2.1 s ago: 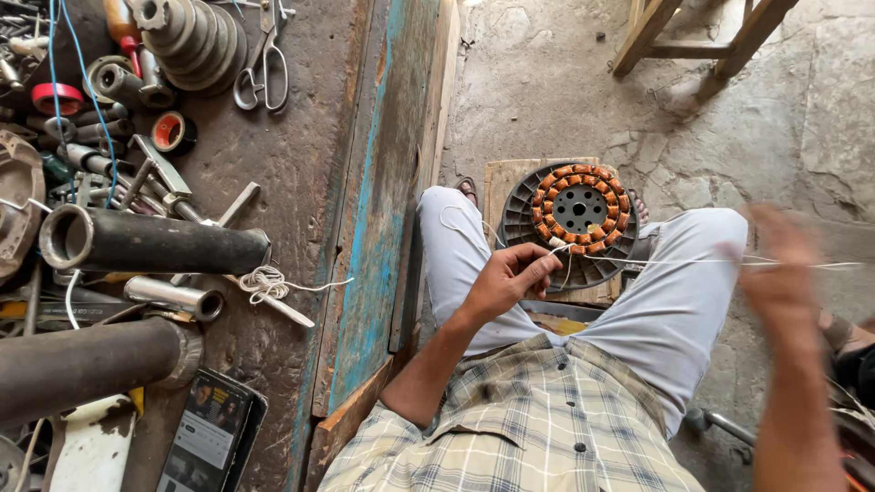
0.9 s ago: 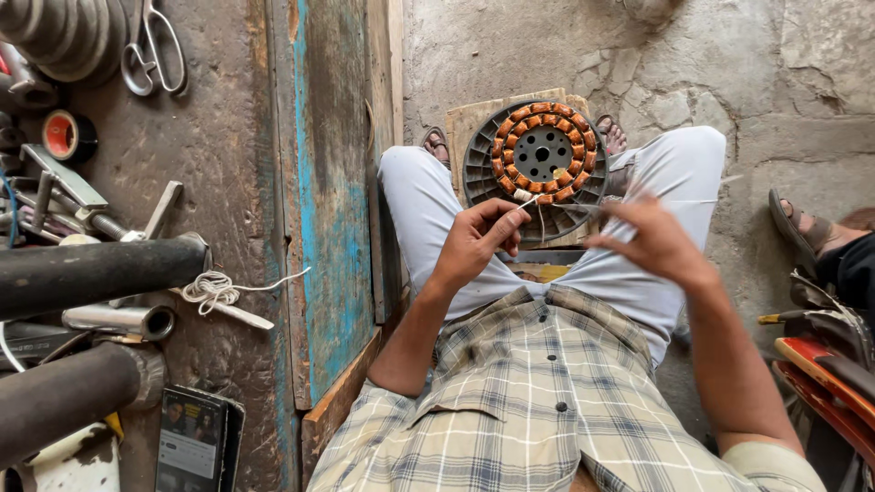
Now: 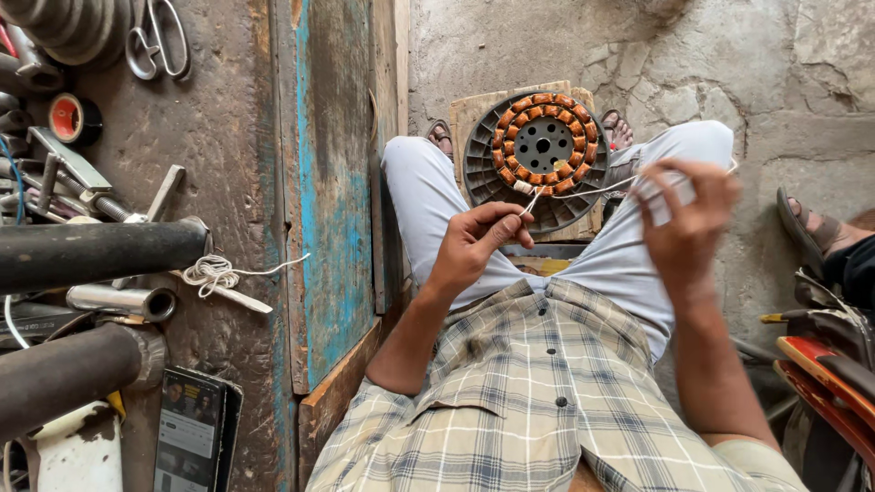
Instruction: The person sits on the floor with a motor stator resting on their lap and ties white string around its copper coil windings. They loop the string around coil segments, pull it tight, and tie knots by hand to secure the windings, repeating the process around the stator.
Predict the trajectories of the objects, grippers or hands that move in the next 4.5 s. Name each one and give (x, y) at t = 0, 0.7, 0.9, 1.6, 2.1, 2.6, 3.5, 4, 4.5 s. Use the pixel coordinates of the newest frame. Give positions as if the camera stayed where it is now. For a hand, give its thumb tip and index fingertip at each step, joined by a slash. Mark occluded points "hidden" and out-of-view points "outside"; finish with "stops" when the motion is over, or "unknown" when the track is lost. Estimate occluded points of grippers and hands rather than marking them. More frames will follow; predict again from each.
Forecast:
long white binding string: (581, 194) (565, 196) (565, 196) (591, 208) (542, 201) (550, 164) stops
left hand: (513, 220)/(527, 214) (532, 207)/(531, 172) (532, 203)/(533, 177) (540, 208)/(539, 192) (540, 206)/(537, 185) (552, 202)/(542, 187) (550, 212)/(550, 202) (548, 218)/(554, 210) (539, 214)/(552, 206)
right hand: (630, 192)/(642, 177) (565, 212)/(569, 205) (562, 219)/(567, 214) (570, 227)/(576, 228) (531, 220)/(531, 217) (543, 141)/(553, 139) stops

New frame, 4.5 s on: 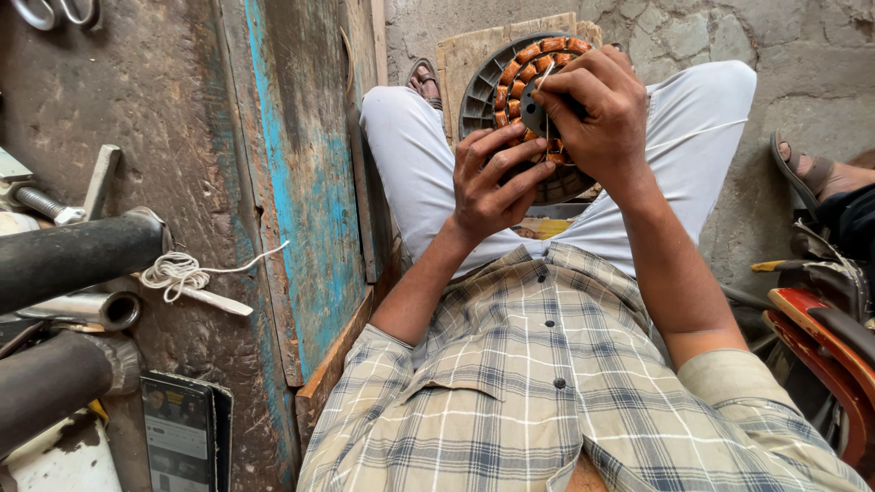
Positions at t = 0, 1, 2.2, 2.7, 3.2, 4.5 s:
long white binding string: (547, 109) (567, 137) (592, 201) (559, 178) (554, 184) (550, 180)
left hand: (537, 171)/(552, 163) (559, 155)/(547, 137) (558, 154)/(540, 136) (552, 160)/(534, 144) (545, 165)/(542, 157) (548, 164)/(540, 151)
right hand: (538, 89)/(551, 90) (610, 172)/(626, 124) (580, 230)/(560, 221) (578, 213)/(571, 233) (574, 213)/(562, 235) (592, 204)/(576, 234)

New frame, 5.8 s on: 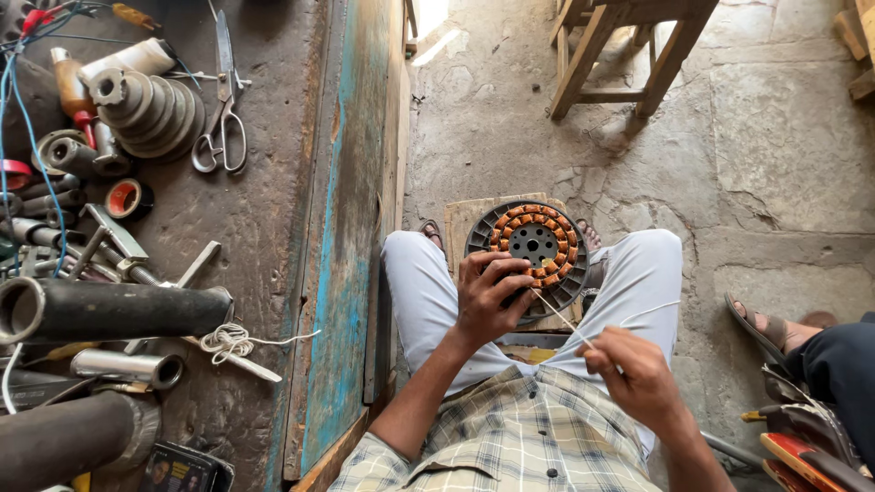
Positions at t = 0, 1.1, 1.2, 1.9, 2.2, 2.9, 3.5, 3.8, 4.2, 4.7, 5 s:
long white binding string: (567, 323) (520, 304) (489, 260) (488, 257) (485, 281) (448, 280) (429, 279) (451, 271) (429, 272) (423, 273) (457, 264)
left hand: (537, 291)/(532, 281) (474, 297)/(489, 304) (380, 242)/(402, 243) (366, 247)/(370, 237) (532, 334)/(522, 284) (534, 353)/(537, 305) (529, 341)/(528, 311) (367, 248)/(373, 241) (501, 303)/(509, 305) (515, 326)/(522, 314) (373, 236)/(369, 228)
right hand: (579, 354)/(576, 352) (565, 313)/(566, 299) (630, 279)/(641, 270) (631, 277)/(635, 267) (518, 334)/(513, 318) (540, 328)/(539, 317) (530, 328)/(531, 314) (582, 301)/(585, 290) (542, 311)/(545, 301) (536, 320)/(538, 305) (590, 279)/(594, 270)

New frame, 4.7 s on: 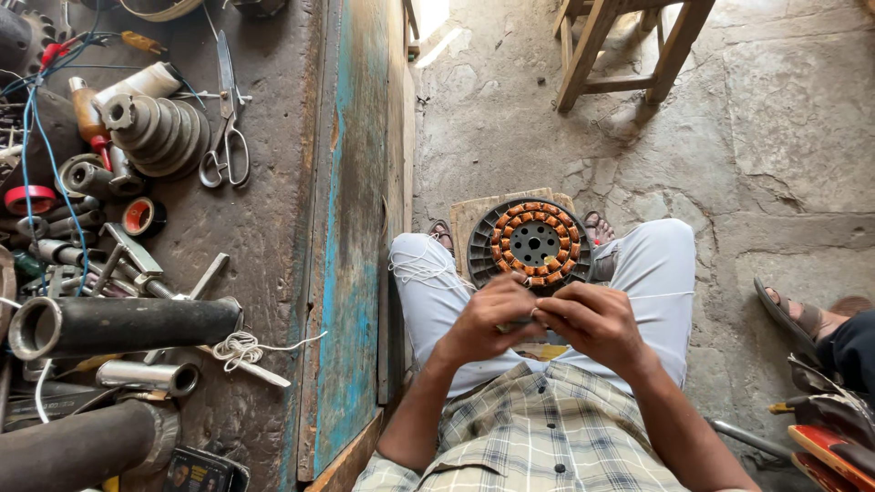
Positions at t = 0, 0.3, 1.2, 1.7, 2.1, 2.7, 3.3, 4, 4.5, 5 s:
long white binding string: (431, 273) (463, 263) (430, 272) (430, 275) (446, 270) (446, 275) (441, 275) (448, 278) (439, 277) (428, 274)
left hand: (525, 323)/(531, 311) (379, 239)/(375, 232) (530, 339)/(528, 301) (509, 319)/(489, 275) (384, 251)/(380, 244) (389, 257)/(391, 252) (378, 254)/(371, 244) (359, 276)/(385, 271) (470, 362)/(489, 347) (532, 323)/(533, 298)
right hand: (545, 316)/(547, 301) (598, 273)/(602, 263) (528, 326)/(527, 312) (552, 322)/(552, 311) (610, 268)/(614, 258) (597, 290)/(601, 280) (595, 294)/(599, 284) (636, 284)/(639, 273) (791, 241)/(791, 233) (539, 341)/(534, 328)

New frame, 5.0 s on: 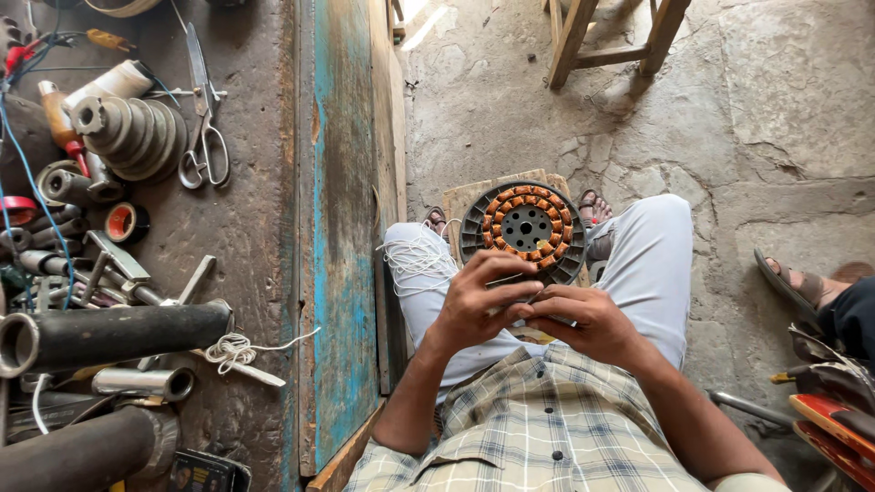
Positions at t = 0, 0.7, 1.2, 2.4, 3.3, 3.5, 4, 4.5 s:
left hand: (527, 308)/(528, 283) (528, 301)/(524, 291) (522, 296)/(513, 292) (532, 301)/(523, 294) (537, 302)/(528, 294) (538, 302)/(529, 293) (538, 298)/(529, 290) (538, 296)/(529, 285)
right hand: (536, 324)/(531, 312) (560, 311)/(551, 298) (578, 283)/(580, 262) (583, 262)/(595, 264) (568, 269)/(581, 268) (574, 265)/(586, 266) (566, 275)/(579, 274) (556, 257)/(558, 250)

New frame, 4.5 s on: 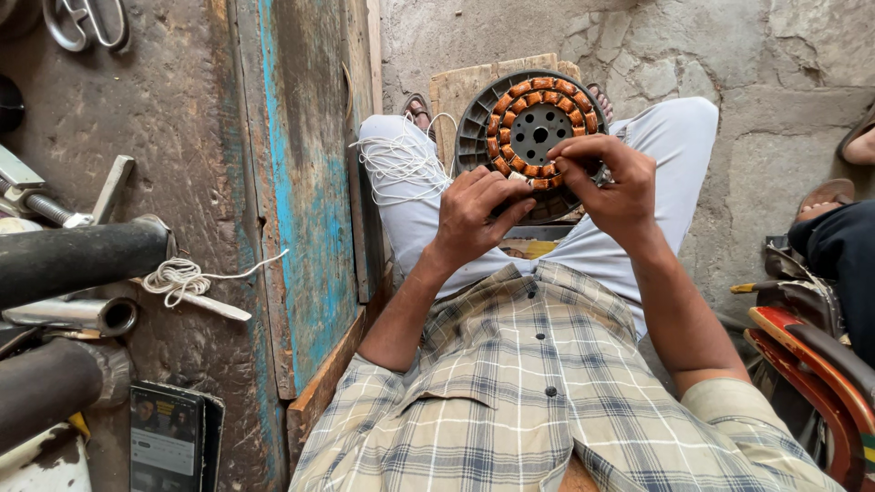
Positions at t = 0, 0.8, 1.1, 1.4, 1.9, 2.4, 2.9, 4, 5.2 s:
long white binding string: (403, 163) (409, 168) (497, 238) (475, 217) (480, 216) (492, 195) (537, 184) (564, 186) (527, 191)
left hand: (533, 207)/(525, 194) (537, 228)/(539, 217) (556, 307)/(561, 288) (527, 282)/(536, 273) (532, 259)/(547, 241) (507, 214)/(523, 219) (513, 226)/(531, 227) (486, 223)/(496, 227) (502, 227)/(512, 225)
right hand: (558, 163)/(562, 155) (507, 288)/(504, 271) (522, 320)/(511, 297) (550, 287)/(547, 245) (575, 251)/(573, 243) (672, 168)/(696, 122) (777, 122)/(815, 102) (743, 203)/(761, 169) (669, 223)/(670, 203)

